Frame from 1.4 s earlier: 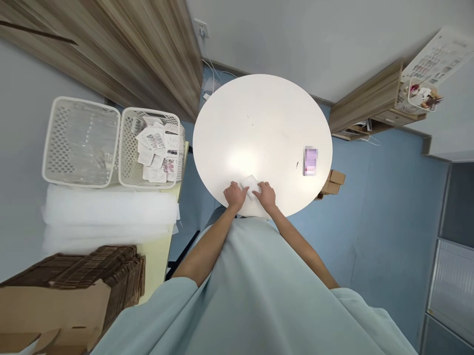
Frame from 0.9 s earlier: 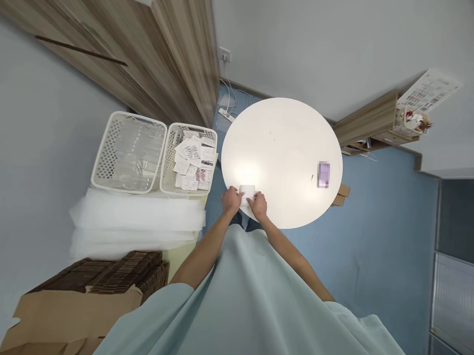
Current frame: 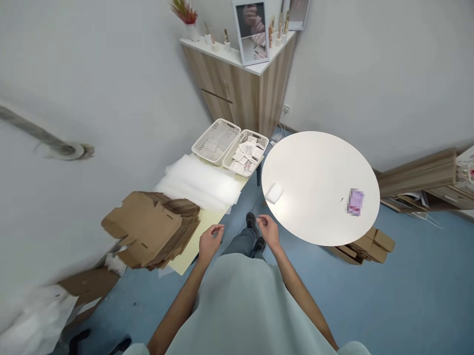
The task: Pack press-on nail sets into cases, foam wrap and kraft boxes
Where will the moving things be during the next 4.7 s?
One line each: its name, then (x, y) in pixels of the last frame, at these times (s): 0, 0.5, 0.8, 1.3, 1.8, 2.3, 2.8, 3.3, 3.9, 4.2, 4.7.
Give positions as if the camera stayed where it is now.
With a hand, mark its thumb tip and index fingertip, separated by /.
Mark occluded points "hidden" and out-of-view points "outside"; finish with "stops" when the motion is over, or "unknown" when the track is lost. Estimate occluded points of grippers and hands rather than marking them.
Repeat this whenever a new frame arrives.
kraft cardboard mailer box: (141, 227) (141, 227) (144, 228) (138, 229) (102, 231) (210, 203) (315, 196) (310, 205) stops
left hand: (222, 228)/(224, 228) (169, 245)/(169, 240) (164, 243)/(166, 239) (159, 242)/(168, 240) (75, 258)/(92, 237) (193, 228)/(211, 228) (294, 211)/(308, 213) (290, 216)/(301, 214) (289, 213)/(293, 214) (289, 210)/(292, 206) (292, 208)/(295, 204)
right hand: (258, 218)/(258, 218) (240, 232)/(241, 230) (211, 238)/(213, 236) (170, 247)/(167, 243) (161, 240)/(162, 239) (247, 217)/(252, 226) (333, 219)/(330, 221) (324, 224)/(323, 223) (313, 208)/(320, 199) (305, 224)/(317, 204) (305, 223)/(315, 204)

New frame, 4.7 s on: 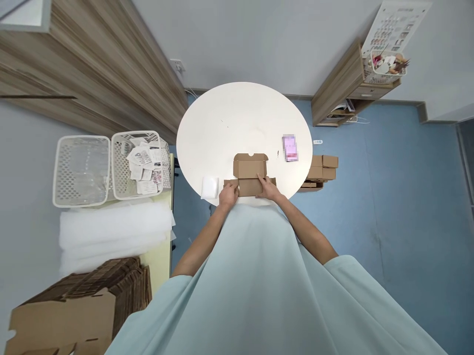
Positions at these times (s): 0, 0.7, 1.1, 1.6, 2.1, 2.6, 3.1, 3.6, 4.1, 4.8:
white foam-wrapped nail case: (210, 187) (210, 187) (210, 187) (210, 187) (210, 187) (210, 187) (210, 187) (211, 187) (226, 192) (250, 186)
left hand: (237, 192)/(238, 185) (240, 191)/(237, 188) (237, 191)/(235, 192) (236, 191)/(236, 191) (237, 191)/(236, 192) (236, 192)/(235, 193) (231, 189)/(228, 190) (214, 191)/(203, 190) (220, 196)/(216, 190) (243, 186)/(241, 181)
right hand: (256, 197)/(257, 174) (254, 199)/(256, 174) (254, 199)/(255, 173) (275, 186)/(278, 181) (263, 185)/(265, 187) (265, 185)/(265, 188) (262, 185)/(265, 189) (266, 187)/(266, 192) (254, 185)/(254, 183) (256, 185)/(256, 185)

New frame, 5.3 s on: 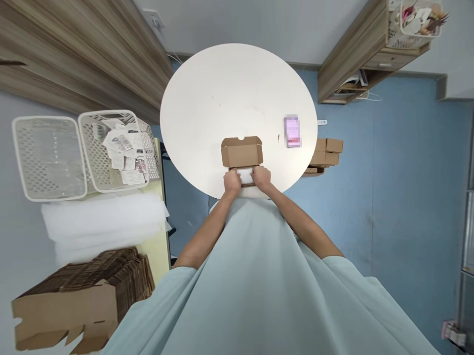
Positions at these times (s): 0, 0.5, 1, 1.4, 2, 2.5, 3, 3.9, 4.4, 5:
kraft cardboard mailer box: (244, 163) (243, 164) (242, 160) (242, 164) (242, 170) (243, 174) (244, 180) (245, 178) stops
left hand: (237, 175)/(239, 173) (223, 160)/(220, 157) (228, 155)/(218, 143) (230, 164)/(221, 148) (231, 179)/(227, 164) (229, 190)/(228, 177) (230, 197)/(231, 186) (233, 187)/(227, 180) (233, 182)/(229, 175) (233, 179)/(230, 174)
right hand: (254, 173)/(254, 174) (259, 159)/(264, 151) (255, 149)/(263, 136) (257, 160)/(261, 142) (257, 176)/(254, 162) (260, 185)/(258, 176) (258, 193)/(258, 187) (259, 183)/(256, 182) (261, 177)/(260, 169) (261, 175)/(258, 170)

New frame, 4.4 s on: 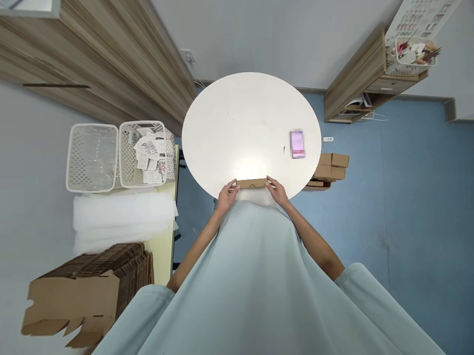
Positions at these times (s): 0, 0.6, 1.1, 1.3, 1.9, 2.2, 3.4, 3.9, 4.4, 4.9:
kraft cardboard mailer box: (252, 183) (251, 182) (252, 189) (254, 192) (276, 208) (300, 216) (348, 174) (336, 171) stops
left hand: (239, 186)/(236, 180) (240, 184)/(237, 179) (240, 193)/(236, 188) (247, 201)/(240, 195) (264, 216)/(262, 212) (288, 222)/(284, 216) (342, 180)/(338, 178) unknown
right hand: (266, 183)/(265, 176) (265, 181)/(264, 177) (266, 191)/(264, 184) (267, 197)/(267, 191) (292, 220)/(290, 212) (315, 232)/(312, 223) (360, 179)/(355, 180) (345, 175)/(344, 177) (356, 176)/(353, 178) (349, 176)/(342, 176)

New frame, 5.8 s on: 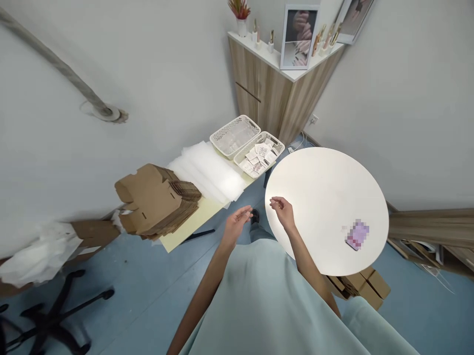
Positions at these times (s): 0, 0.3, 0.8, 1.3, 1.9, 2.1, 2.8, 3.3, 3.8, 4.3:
card of pink press-on nails: hidden hidden (257, 154) (252, 152) (246, 168) (255, 181) (285, 193) (301, 197) (309, 200) (300, 197)
left hand: (250, 211)/(251, 207) (240, 183)/(242, 182) (217, 165)/(221, 166) (211, 164)/(217, 165) (237, 173)/(242, 177) (249, 181)/(253, 186) (281, 192)/(292, 189) (300, 202)/(299, 189) (304, 200)/(303, 192) (301, 203)/(298, 189)
right hand: (271, 200)/(271, 200) (257, 170)/(257, 169) (254, 161)/(251, 159) (251, 159)/(247, 157) (247, 172)/(250, 179) (254, 186)/(256, 193) (290, 199)/(283, 206) (304, 209)/(298, 211) (316, 212)/(309, 218) (301, 209)/(299, 210)

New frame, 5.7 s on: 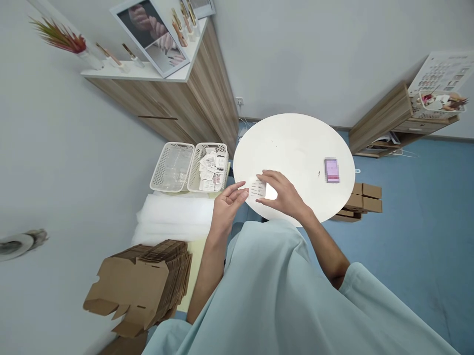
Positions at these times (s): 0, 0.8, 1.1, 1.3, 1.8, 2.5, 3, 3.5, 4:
card of pink press-on nails: (256, 189) (261, 189) (264, 194) (262, 198) (251, 194) (250, 190) stops
clear plastic nail case: hidden hidden hidden hidden hidden hidden (169, 183) (174, 181) (180, 174)
left hand: (248, 191)/(246, 183) (263, 195)/(259, 182) (259, 190)/(259, 185) (256, 192)/(256, 189) (241, 185)/(238, 183) (200, 189)/(196, 186) (179, 186)/(169, 182) (183, 185)/(171, 181) (194, 179)/(168, 159)
right hand: (256, 199)/(253, 177) (259, 199)/(256, 178) (260, 203)/(260, 179) (258, 205)/(256, 180) (249, 195)/(243, 175) (243, 192)/(241, 173) (229, 193)/(228, 174) (230, 202)/(234, 184) (226, 196)/(229, 174)

